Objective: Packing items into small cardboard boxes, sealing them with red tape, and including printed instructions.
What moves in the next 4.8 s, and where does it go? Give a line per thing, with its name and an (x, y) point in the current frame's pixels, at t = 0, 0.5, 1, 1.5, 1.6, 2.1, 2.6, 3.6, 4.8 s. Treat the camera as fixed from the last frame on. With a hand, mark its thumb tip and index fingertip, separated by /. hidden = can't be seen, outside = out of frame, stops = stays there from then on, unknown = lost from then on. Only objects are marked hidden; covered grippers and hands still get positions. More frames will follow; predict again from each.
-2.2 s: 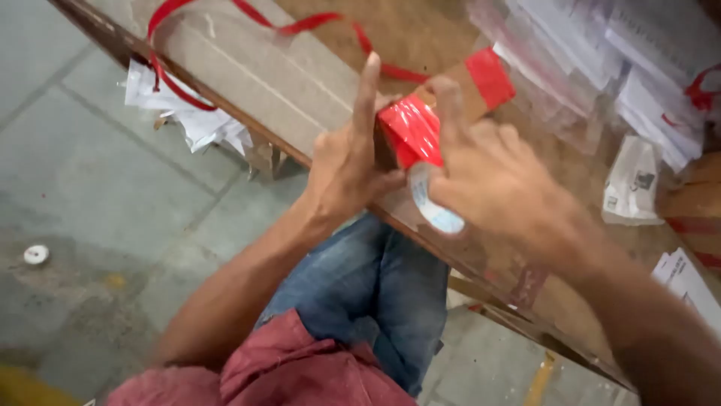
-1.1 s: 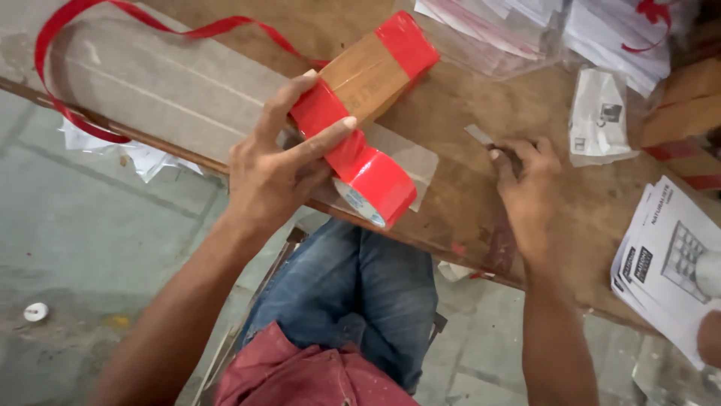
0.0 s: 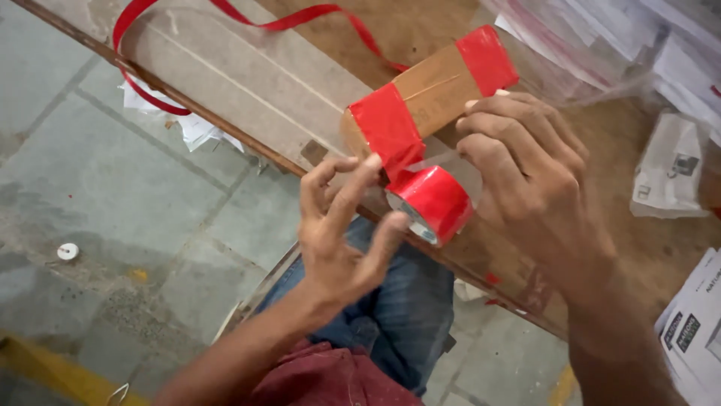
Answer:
small cardboard box with red tape: (434, 96) (414, 96) (415, 101) (416, 106) (416, 105) (424, 104) (435, 93) stops
red tape roll: (429, 205) (420, 201) (418, 207) (415, 208) (415, 209) (410, 210) (429, 224) (447, 231) (531, 360)
metal cutter blade: (439, 159) (416, 149) (411, 154) (408, 152) (406, 155) (383, 162) (531, 164) (520, 194) (520, 194)
left hand: (402, 213)/(375, 162) (424, 222)/(413, 184) (420, 221)/(404, 177) (417, 219)/(398, 171) (416, 218)/(398, 170) (420, 216)/(395, 167) (432, 245)/(412, 193) (466, 283)/(496, 272) (552, 340)/(558, 333)
right hand: (480, 148)/(472, 143) (448, 138)/(442, 130) (449, 133)/(444, 148) (445, 137)/(448, 143) (447, 136)/(447, 142) (419, 156)/(415, 150) (541, 179)/(548, 171) (474, 264)/(469, 253) (533, 365)/(590, 347)

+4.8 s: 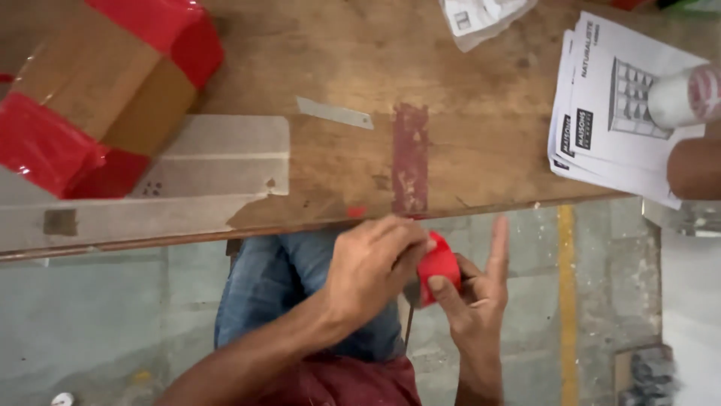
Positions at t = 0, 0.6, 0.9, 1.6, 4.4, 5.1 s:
small cardboard box with red tape: (110, 90) (110, 90) (110, 90) (127, 82) (252, 36) (252, 36)
red tape roll: (435, 271) (415, 249) (408, 249) stops
metal cutter blade: (335, 113) (335, 113) (335, 113) (318, 143) (312, 184) (303, 198)
left hand: (423, 248)/(421, 239) (412, 188)/(406, 140) (334, 237)/(346, 214) (61, 136)/(64, 99) unknown
right hand: (432, 277)/(484, 222) (414, 247)/(446, 237) (444, 261)/(485, 253) (324, 184)/(325, 149) (311, 232)/(326, 182) (321, 228)/(312, 197)

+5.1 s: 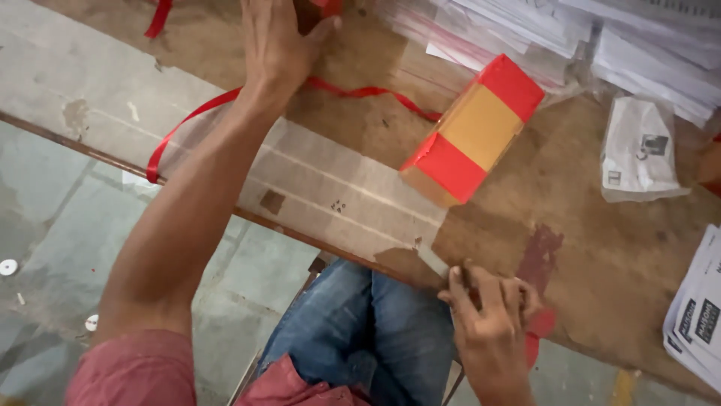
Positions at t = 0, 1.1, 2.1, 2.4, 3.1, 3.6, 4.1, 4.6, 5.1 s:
small cardboard box with red tape: (475, 132) (476, 144) (546, 183) (578, 173) (559, 185) stops
metal cutter blade: (436, 263) hidden (539, 210) (642, 195) (362, 253) (357, 285) (362, 319) (421, 373) (427, 341)
red ribbon: (208, 106) (300, 164) (261, 218) (246, 245) (301, 263) (299, 290) (374, 347) (425, 388) (430, 362)
small cardboard box with red tape: (319, 9) (301, 41) (301, 41) (301, 41) hidden hidden hidden hidden hidden
left hand: (333, 20)/outside (260, 192)/(267, 184) (185, 255)/(196, 256) (197, 286)/(204, 279) (261, 291)/(275, 287) (258, 314)/(269, 315) (331, 351)/(335, 335) (387, 357)/(443, 383) (416, 324)/(439, 330)
right hand: (447, 298)/(454, 270) (407, 227)/(403, 219) (573, 234)/(575, 222) (643, 200)/(643, 192) (387, 265)/(379, 270) (378, 290)/(363, 290) (391, 343)/(376, 335) (438, 402)/(408, 382) (440, 379)/(422, 373)

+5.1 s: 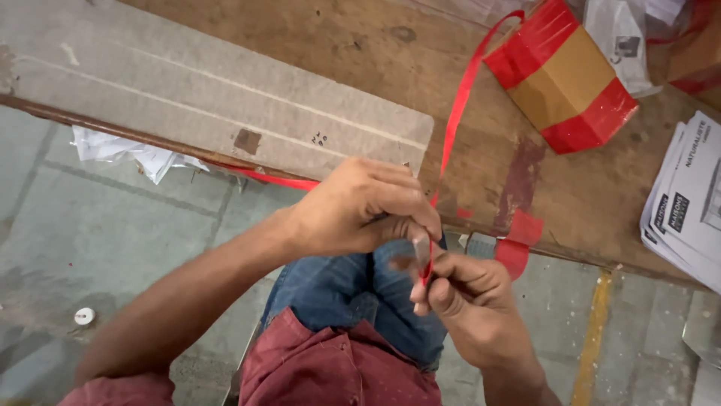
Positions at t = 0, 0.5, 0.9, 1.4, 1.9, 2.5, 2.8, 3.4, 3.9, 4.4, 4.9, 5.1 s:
small cardboard box with red tape: (560, 77) (560, 77) (560, 77) (560, 77) (560, 77) (560, 77) (560, 77) (560, 77) (560, 77) (560, 77) (580, 71) outside
metal cutter blade: (422, 255) (431, 245) (426, 228) (422, 212) (319, 225) (353, 230) (382, 244) (407, 253) (449, 200) (477, 164) (461, 151) (461, 151)
red ribbon: (427, 271) (423, 231) (401, 201) (264, 217) (256, 239) (271, 264) (311, 277) (346, 268) (229, 170) (181, 226) (168, 199) (191, 191)
left hand: (410, 234)/(433, 232) (419, 207)/(431, 205) (387, 201)/(401, 184) (267, 241)/(239, 194) (280, 248)/(262, 195) (320, 260)/(315, 175) (350, 268)/(380, 182) (381, 251)/(420, 247) (372, 207)/(373, 193) (281, 256)/(294, 178) (304, 264)/(321, 198) (309, 263)/(323, 200)
right hand: (439, 285)/(421, 287) (447, 267)/(426, 273) (468, 321)/(460, 330) (429, 247)/(420, 240) (335, 236)/(333, 251) (386, 254)/(361, 252) (413, 271)/(376, 258) (435, 290)/(410, 303) (445, 291)/(436, 319) (489, 189)/(497, 181) (563, 149)/(641, 79) (566, 75)/(645, 6)

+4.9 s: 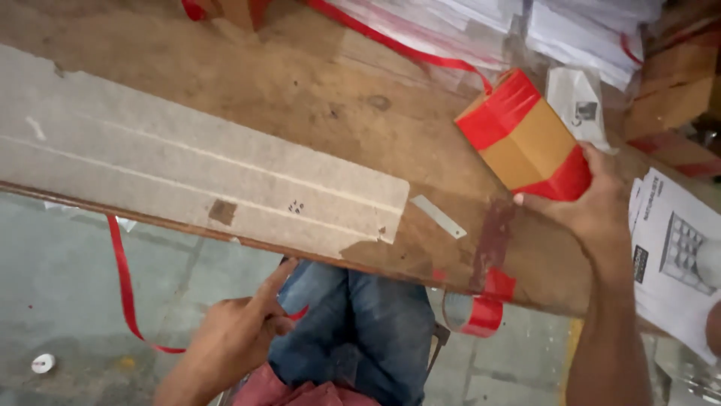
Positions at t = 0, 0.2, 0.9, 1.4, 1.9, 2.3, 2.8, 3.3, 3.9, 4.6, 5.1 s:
small cardboard box with red tape: (526, 138) (536, 72) (446, 7) outside outside hidden hidden hidden hidden hidden hidden
metal cutter blade: (439, 217) (439, 217) (439, 217) (439, 217) (439, 217) (439, 217) (415, 197) (402, 261) (367, 198) (342, 156) hidden
red ribbon: (128, 304) (156, 291) (136, 294) (97, 294) (121, 304) (99, 306) (130, 272) (119, 236) stops
small cardboard box with red tape: (237, 11) (237, 11) (237, 11) (237, 11) (279, 82) (313, 139) (342, 141) (342, 141) (325, 129) stops
left hand: (276, 329)/(292, 261) (282, 326)/(294, 260) (265, 333)/(266, 284) (241, 278)/(242, 270) (238, 332)/(238, 330) (233, 312)/(235, 310) (241, 289)/(246, 279) (256, 289)/(253, 272) (301, 193)/(239, 103) (298, 190)/(272, 118) (298, 191)/(273, 116)
right hand: (518, 203)/(579, 142) (514, 145)/(576, 88) unknown

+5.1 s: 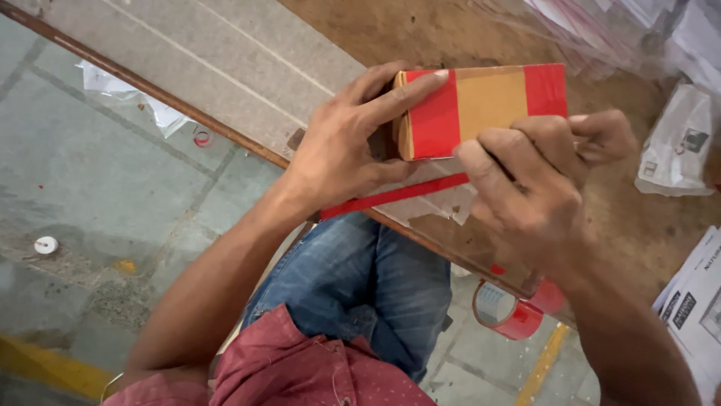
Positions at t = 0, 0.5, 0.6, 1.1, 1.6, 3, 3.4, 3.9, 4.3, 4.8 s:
small cardboard box with red tape: (482, 111) (483, 105) (483, 103) (478, 102) (490, 101) (481, 98) (479, 99) (477, 95) stops
left hand: (412, 164)/(440, 75) (412, 165)/(437, 73) (412, 165)/(438, 71) (406, 164)/(436, 74) (411, 163)/(444, 75) (406, 164)/(439, 72) (412, 161)/(439, 68) (448, 169)/(487, 122) (486, 158)/(496, 136) (477, 163)/(491, 130)
right hand: (484, 176)/(470, 152) (505, 175)/(499, 148) (513, 165)/(501, 145) (607, 155)/(599, 127) (597, 156)/(588, 121) (596, 144)/(586, 113) (590, 147)/(583, 116) (574, 153)/(571, 120) (579, 153)/(576, 126) (549, 165)/(553, 135)

